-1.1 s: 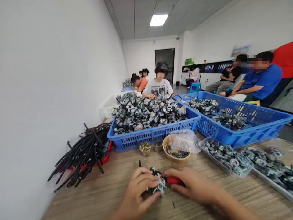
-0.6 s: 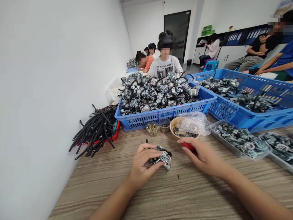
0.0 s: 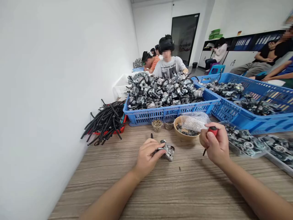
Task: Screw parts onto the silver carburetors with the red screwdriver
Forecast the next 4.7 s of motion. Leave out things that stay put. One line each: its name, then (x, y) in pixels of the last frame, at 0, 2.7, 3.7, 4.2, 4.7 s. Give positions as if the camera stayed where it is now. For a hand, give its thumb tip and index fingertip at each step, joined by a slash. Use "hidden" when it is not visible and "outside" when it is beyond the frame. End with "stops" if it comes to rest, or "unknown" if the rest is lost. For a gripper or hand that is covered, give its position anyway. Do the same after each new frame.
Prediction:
red-handled screwdriver: (211, 136) (181, 126) (199, 150) (198, 147) (197, 143)
left hand: (166, 151)/(167, 146) (171, 158)/(168, 157) (172, 163)/(166, 159) (174, 163)/(170, 156) (175, 163)/(175, 152)
right hand: (210, 130)/(209, 126) (181, 129)/(179, 128) (201, 149)/(193, 158) unknown

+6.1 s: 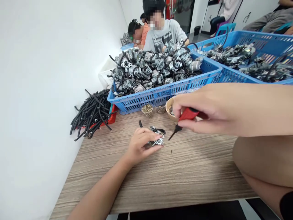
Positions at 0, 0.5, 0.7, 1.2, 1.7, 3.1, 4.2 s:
red-handled screwdriver: (186, 117) (188, 89) (188, 80) (166, 89) (167, 90) (195, 84) (183, 91)

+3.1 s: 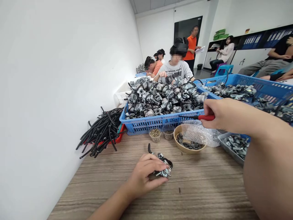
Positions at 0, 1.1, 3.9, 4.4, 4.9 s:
red-handled screwdriver: (204, 117) (192, 121) hidden hidden hidden
right hand: (203, 121)/(210, 117) (189, 125)/(187, 117) unknown

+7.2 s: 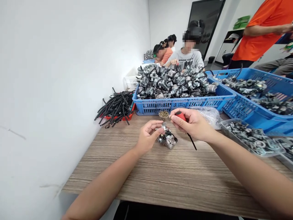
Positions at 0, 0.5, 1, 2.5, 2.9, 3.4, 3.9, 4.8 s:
red-handled screwdriver: (183, 121) (180, 125) (181, 126) (182, 128) (182, 127) (184, 128) (182, 129) (181, 131)
left hand: (164, 129)/(162, 123) (166, 132)/(165, 125) (167, 134)/(165, 128) (168, 135)/(166, 128) (168, 134)/(165, 128) (167, 132)/(164, 126) stops
right hand: (170, 117)/(170, 120) (167, 127)/(168, 131) (168, 128)/(169, 131) (168, 127)/(170, 132) (168, 128)/(171, 131) (171, 132)/(170, 129) (169, 136)/(170, 130) (169, 136)/(171, 132)

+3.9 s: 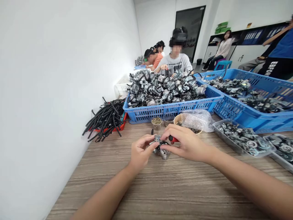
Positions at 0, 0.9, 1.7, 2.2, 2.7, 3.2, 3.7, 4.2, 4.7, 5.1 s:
red-handled screwdriver: (174, 139) (174, 141) (178, 149) (179, 151) (180, 149) (181, 148) (181, 149) (183, 151) stops
left hand: (159, 143)/(157, 137) (159, 143)/(157, 138) (164, 149)/(166, 143) (164, 150)/(164, 143) (165, 155)/(167, 146) (166, 156)/(169, 148) (165, 154)/(166, 146) (166, 156)/(167, 149) stops
right hand: (162, 147)/(163, 141) (162, 147)/(164, 143) (169, 148)/(169, 148) (170, 150)/(166, 148) (169, 151)/(168, 151) (170, 152)/(169, 150) stops

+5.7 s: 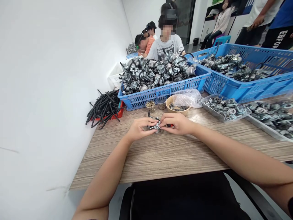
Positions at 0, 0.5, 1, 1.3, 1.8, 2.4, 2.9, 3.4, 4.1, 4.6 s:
red-handled screwdriver: (170, 125) (171, 126) (170, 123) (171, 123) (174, 120) (170, 123) stops
left hand: (157, 131)/(159, 126) (156, 132)/(159, 126) (156, 129)/(157, 123) (155, 125)/(155, 119) (157, 127)/(157, 119) (158, 128)/(157, 124) (158, 130)/(157, 126) stops

